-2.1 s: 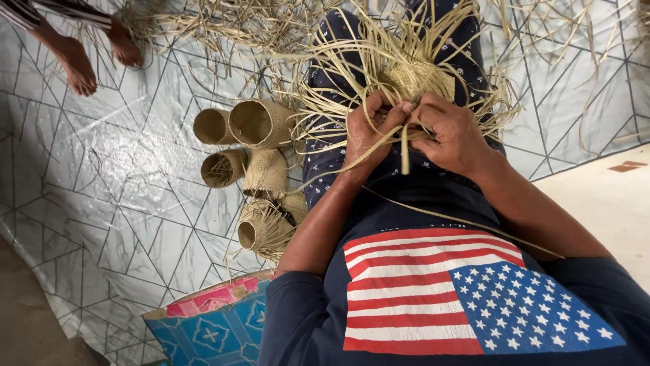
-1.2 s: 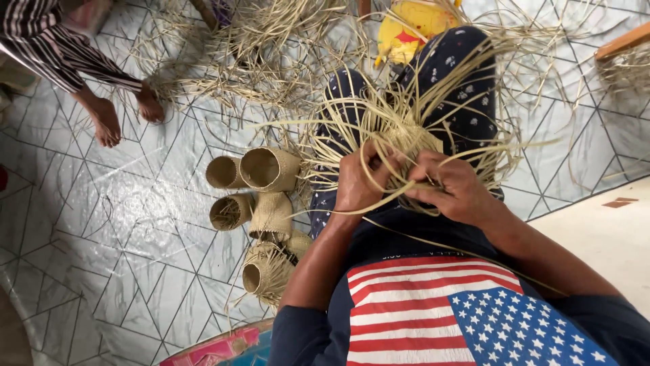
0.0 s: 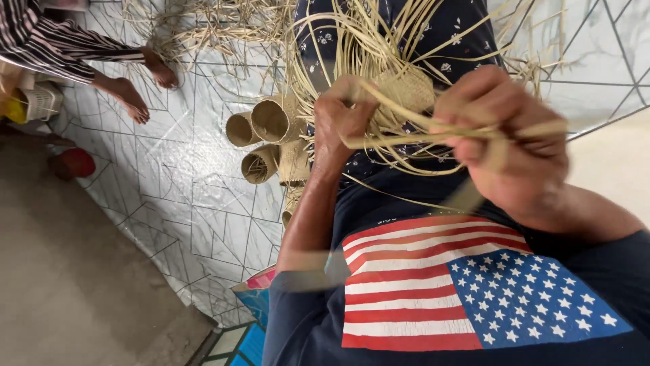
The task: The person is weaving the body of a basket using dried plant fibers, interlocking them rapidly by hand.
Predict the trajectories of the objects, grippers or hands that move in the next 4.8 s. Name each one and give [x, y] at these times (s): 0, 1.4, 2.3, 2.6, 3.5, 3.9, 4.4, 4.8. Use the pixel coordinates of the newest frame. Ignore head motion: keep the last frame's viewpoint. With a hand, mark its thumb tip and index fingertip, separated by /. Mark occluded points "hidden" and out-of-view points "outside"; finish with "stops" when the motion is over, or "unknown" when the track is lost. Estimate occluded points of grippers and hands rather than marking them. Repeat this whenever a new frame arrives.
left hand: [376, 93]/[372, 94] [373, 97]/[371, 101] [378, 104]/[375, 111] [375, 104]/[370, 114] [373, 103]/[373, 99] [384, 109]/[380, 108] [382, 112]/[377, 118] [382, 109]/[378, 113]
right hand: [459, 146]/[466, 139] [384, 117]/[415, 122] [385, 81]/[397, 79] [365, 74]/[377, 77] [404, 107]/[408, 105] [405, 97]/[408, 113] [396, 96]/[394, 96] [378, 87]/[405, 90]

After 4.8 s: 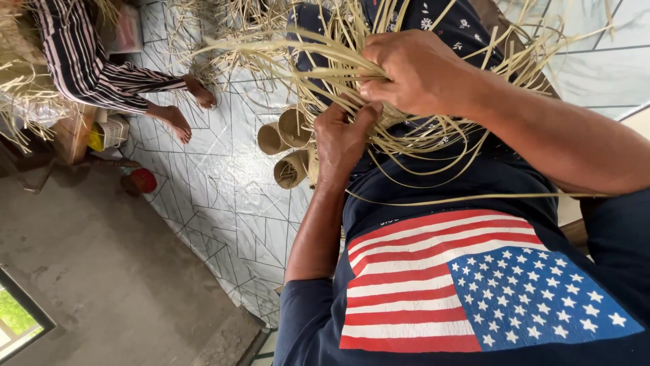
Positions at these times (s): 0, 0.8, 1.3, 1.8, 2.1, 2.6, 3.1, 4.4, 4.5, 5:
partly woven straw basket with long loose fibers: [387, 105] [391, 102] [384, 102] [378, 104] [391, 103] [392, 104] [389, 85] [399, 104] [399, 104] [387, 109]
left hand: [373, 108]/[371, 112] [376, 104]/[375, 103] [377, 107]/[378, 112] [389, 112]/[373, 102] [382, 104]/[378, 99] [378, 100]/[375, 105] [376, 88]/[374, 85] [392, 102]/[384, 102] [387, 101]/[380, 97] [369, 92]/[374, 91]
right hand: [365, 87]/[393, 87] [403, 108]/[408, 102] [405, 119]/[408, 121] [393, 137]/[398, 145] [392, 89]/[410, 91] [379, 83]/[389, 79] [378, 133]/[386, 118] [396, 89]/[391, 77] [406, 83]/[404, 79] [397, 102]/[415, 95]

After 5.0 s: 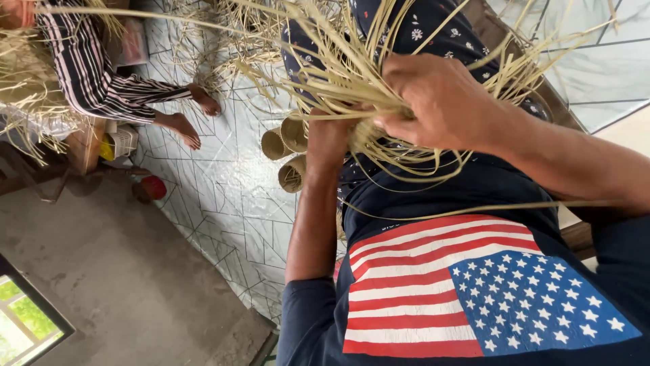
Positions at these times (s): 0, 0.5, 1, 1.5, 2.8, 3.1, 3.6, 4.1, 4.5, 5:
partly woven straw basket with long loose fibers: [376, 122] [386, 119] [396, 118] [395, 115] [388, 124] [390, 124] [395, 117] [383, 125] [373, 127] [365, 120]
left hand: [359, 106]/[364, 104] [376, 107]/[368, 111] [388, 108]/[379, 130] [381, 114]/[373, 121] [377, 110]/[376, 115] [380, 110]/[373, 118] [380, 119]/[375, 122] [370, 112]/[368, 116] [375, 114]/[370, 110] [368, 104]/[348, 48]
right hand: [383, 117]/[400, 109] [389, 122]/[382, 113] [392, 113]/[391, 115] [388, 93]/[389, 85] [410, 121]/[409, 97] [403, 126]/[397, 116] [386, 99]/[386, 91] [373, 115]/[378, 99] [390, 153]/[399, 148] [389, 118]/[386, 114]

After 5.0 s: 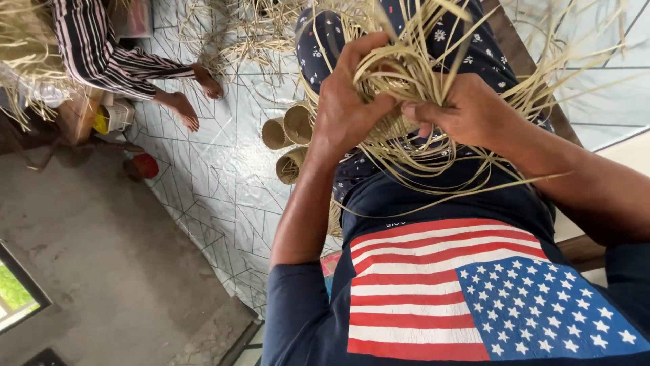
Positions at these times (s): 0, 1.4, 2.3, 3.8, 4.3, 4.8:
partly woven straw basket with long loose fibers: [388, 114] [362, 105] [366, 100] [369, 117] [373, 114] [376, 113]
left hand: [393, 98]/[380, 37] [280, 31]/[270, 27] [290, 113]/[288, 113] [366, 139]/[360, 118] [368, 123]/[364, 119] [374, 115]/[360, 125]
right hand: [412, 114]/[409, 111] [438, 163]/[430, 166] [430, 168]/[433, 168] unknown

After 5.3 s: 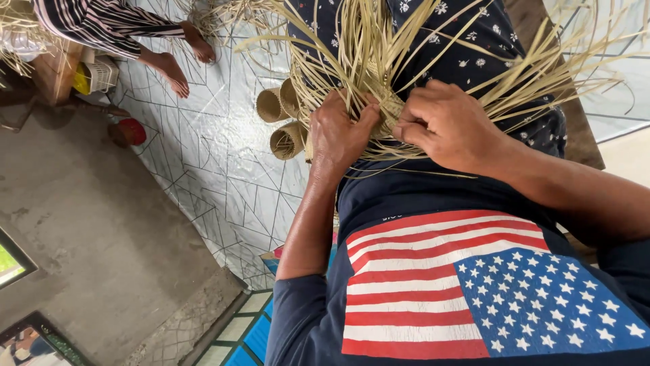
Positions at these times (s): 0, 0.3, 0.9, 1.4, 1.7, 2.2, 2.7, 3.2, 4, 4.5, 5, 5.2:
partly woven straw basket with long loose fibers: [381, 106] [380, 106] [383, 110] [376, 106] [383, 108] [387, 108] [385, 106] [386, 106] [387, 118] [389, 118] stops
left hand: [373, 107]/[365, 104] [390, 117]/[372, 115] [377, 113]/[365, 118] [368, 112]/[367, 113] [385, 104]/[374, 106] [383, 108]/[379, 105] [392, 109]/[379, 118] [383, 110]/[368, 114] [391, 109]/[381, 111] [389, 113]/[383, 107] [392, 112]/[386, 95] [385, 105]/[380, 108]
right hand: [401, 128]/[408, 132] [382, 107]/[378, 112] [385, 96]/[380, 93] [398, 125]/[394, 110] [400, 125]/[402, 129] [411, 105]/[426, 106] [378, 91]/[376, 97] [397, 91]/[396, 76] [405, 133]/[414, 134] [418, 101]/[424, 90] [371, 77]/[373, 85] [404, 72]/[392, 83]

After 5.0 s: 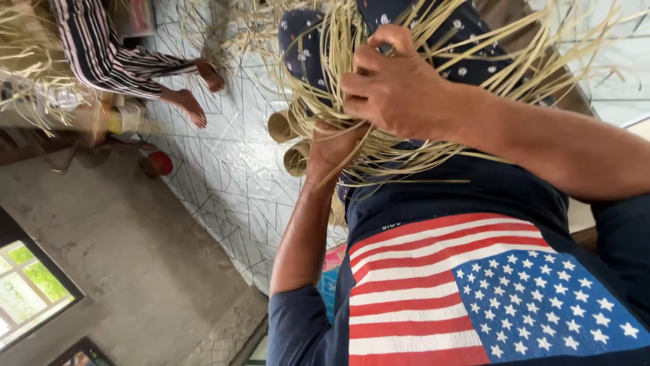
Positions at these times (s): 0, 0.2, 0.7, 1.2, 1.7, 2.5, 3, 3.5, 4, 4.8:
partly woven straw basket with long loose fibers: [374, 127] [375, 127] [370, 123] [375, 115] [371, 117] [366, 114] [362, 113] [332, 101] [337, 93] [348, 62]
left hand: [375, 125]/[369, 109] [370, 119]/[367, 121] [362, 105]/[362, 110] [379, 101]/[366, 108] [368, 97]/[360, 91] [230, 110]/[284, 106] [385, 94]/[369, 94] [221, 61]/[220, 75] [208, 122]/[200, 126] [333, 43]/[328, 52]
right hand: [350, 96]/[352, 102] [378, 88]/[367, 100] [393, 104]/[390, 109] outside/[631, 22] [390, 136]/[393, 88] [389, 127]/[388, 85] [391, 133]/[393, 95] [399, 131]/[391, 92] [393, 131]/[379, 99] [363, 57]/[365, 6]

